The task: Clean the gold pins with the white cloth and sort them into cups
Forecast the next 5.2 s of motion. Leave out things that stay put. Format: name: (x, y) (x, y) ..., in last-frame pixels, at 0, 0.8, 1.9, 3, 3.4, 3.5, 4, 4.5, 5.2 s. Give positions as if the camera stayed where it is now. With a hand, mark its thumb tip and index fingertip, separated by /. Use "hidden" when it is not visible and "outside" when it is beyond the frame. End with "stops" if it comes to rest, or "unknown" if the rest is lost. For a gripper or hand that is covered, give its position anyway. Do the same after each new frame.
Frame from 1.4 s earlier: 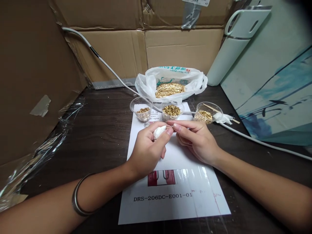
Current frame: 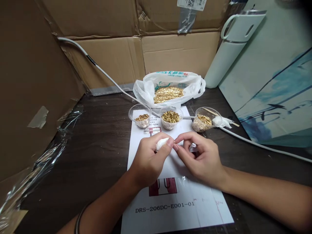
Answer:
crumpled white cloth: (162, 143) (158, 138) (163, 141) (160, 138) (161, 139) (161, 138) (159, 137) (161, 139) (161, 139)
small folded white sheet: (193, 148) (198, 143) (187, 140) (184, 138) (181, 139) (180, 140) (179, 139) (179, 140) (177, 143)
left hand: (174, 139)/(174, 150) (173, 134)/(175, 139) (177, 136)/(175, 147) (174, 135)/(173, 141) (173, 136)/(172, 144) (173, 136)/(172, 143) (172, 134)/(171, 143) (173, 135)/(171, 145) (174, 135)/(169, 148)
right hand: (176, 145)/(175, 144) (177, 140)/(176, 137) (189, 130)/(186, 145) (181, 137)/(180, 144) (177, 139)/(177, 146) (177, 139)/(176, 148) (175, 140)/(175, 141) (176, 140)/(175, 141) (174, 143)/(170, 147)

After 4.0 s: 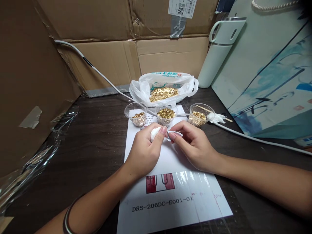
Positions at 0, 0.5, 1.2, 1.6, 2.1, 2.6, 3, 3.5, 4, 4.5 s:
small folded white sheet: (174, 135) (175, 135) (172, 138) (176, 137) (178, 138) (176, 139) (174, 140) (174, 141) (173, 140) (172, 138)
left hand: (167, 129)/(167, 138) (168, 130)/(167, 141) (169, 130)/(165, 143) (164, 131)/(161, 147) (164, 131)/(160, 147) (166, 131)/(157, 147) (164, 131)/(155, 147) (164, 133)/(157, 149) (163, 133)/(157, 149) (163, 130)/(158, 147)
right hand: (170, 135)/(170, 137) (171, 136)/(171, 136) (170, 138)/(166, 142) (173, 137)/(171, 142) (174, 139)/(174, 144) (173, 140)/(171, 146) (172, 140)/(169, 147) (172, 142)/(170, 148) (172, 140)/(169, 145) (172, 138)/(169, 142)

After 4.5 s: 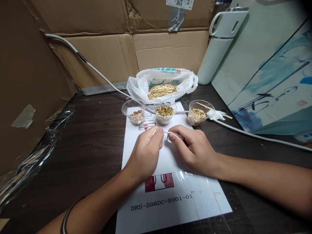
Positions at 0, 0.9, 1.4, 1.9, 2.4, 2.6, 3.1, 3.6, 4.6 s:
crumpled white cloth: (154, 133) (154, 136) (155, 137) (156, 138) (155, 135) (153, 134) (151, 134) (149, 135) (147, 134)
small folded white sheet: (171, 136) (170, 140) (171, 145) (174, 142) (170, 139) (168, 138) (165, 138) (168, 137) (174, 135)
gold pin: (166, 133) (166, 137) (166, 141) (167, 140) (166, 135) (164, 134) (162, 133) (161, 134) (161, 131)
left hand: (161, 128)/(157, 145) (162, 131)/(156, 149) (163, 135)/(156, 151) (163, 133)/(156, 151) (161, 131)/(157, 149) (160, 130)/(156, 148) (158, 129)/(154, 147) (157, 130)/(153, 149) (156, 127)/(153, 144)
right hand: (171, 136)/(168, 140) (172, 141)/(168, 146) (170, 143)/(168, 150) (171, 140)/(171, 148) (171, 138)/(168, 144) (170, 136)/(166, 141) (167, 135)/(162, 140) (168, 139)/(165, 144) (169, 137)/(162, 133)

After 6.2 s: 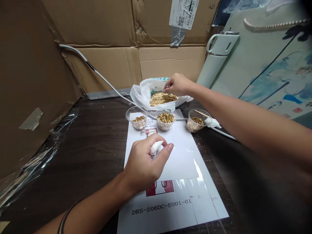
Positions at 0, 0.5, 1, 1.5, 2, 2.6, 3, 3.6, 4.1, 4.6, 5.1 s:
crumpled white cloth: (156, 148) (156, 150) (158, 151) (159, 150) (158, 148) (159, 149) (148, 137) (147, 138) (153, 143) (153, 143) (157, 146)
gold pin: hidden hidden hidden hidden hidden hidden (146, 113) (161, 135) (161, 136) (160, 139) (160, 140)
left hand: (171, 145)/(165, 151) (165, 144)/(158, 158) (167, 146)/(160, 159) (167, 144)/(158, 158) (167, 143)/(159, 156) (168, 143)/(160, 156) (159, 133)/(159, 142) (159, 132)/(160, 142) (153, 128)/(158, 146) (151, 126)/(162, 148) (157, 130)/(161, 151)
right hand: (164, 92)/(166, 91) (155, 90)/(158, 92) (138, 117)/(137, 119) (140, 114)/(138, 116) (141, 114)/(138, 117) (139, 116)/(140, 117) (151, 112)/(149, 115) (166, 138)/(163, 138) (168, 138)/(164, 139) (167, 140)/(164, 142) (168, 142)/(164, 143)

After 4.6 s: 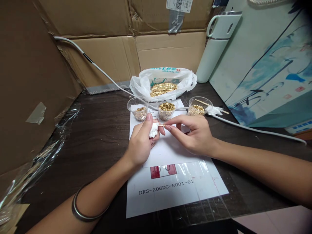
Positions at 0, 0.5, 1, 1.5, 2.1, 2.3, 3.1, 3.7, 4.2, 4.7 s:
crumpled white cloth: (154, 130) (158, 132) (155, 123) (158, 123) (152, 123) (152, 123) (150, 123) (155, 125) (149, 122) (154, 124)
small gold pin piece: hidden hidden hidden hidden hidden hidden (164, 110) (166, 126) hidden hidden
left hand: (152, 114)/(163, 134) (157, 117)/(163, 137) (160, 121)/(162, 129) (163, 122)/(166, 131) (161, 119)/(160, 129) (160, 119)/(160, 129) (159, 119)/(159, 128) (163, 122)/(163, 131) (159, 119)/(158, 125) (163, 122)/(163, 128)
right hand: (168, 127)/(165, 128) (169, 128)/(165, 129) (169, 126)/(165, 125) (171, 124)/(167, 124) (174, 102)/(170, 109) (165, 102)/(166, 103) (166, 111)/(166, 113) (166, 126)/(166, 129) (168, 112)/(164, 117) (167, 109)/(178, 125)

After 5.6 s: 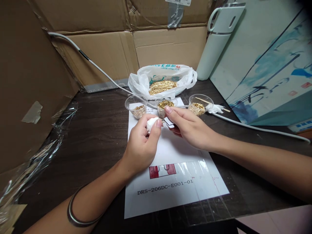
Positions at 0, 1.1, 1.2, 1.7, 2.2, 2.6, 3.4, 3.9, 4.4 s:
crumpled white cloth: (152, 124) (147, 120) stops
small folded white sheet: (169, 122) (165, 119) stops
gold pin: (163, 120) hidden hidden hidden hidden (157, 118) stops
left hand: (161, 122)/(162, 125) (156, 118)/(155, 124) (157, 119)/(156, 125) (156, 118)/(155, 124) (154, 117)/(156, 126) (153, 116)/(157, 127) stops
right hand: (165, 107)/(174, 123) (159, 122)/(161, 123) (160, 121)/(161, 123) (159, 119)/(159, 119) (161, 116)/(162, 118) (161, 116)/(163, 118) (161, 117)/(166, 118) stops

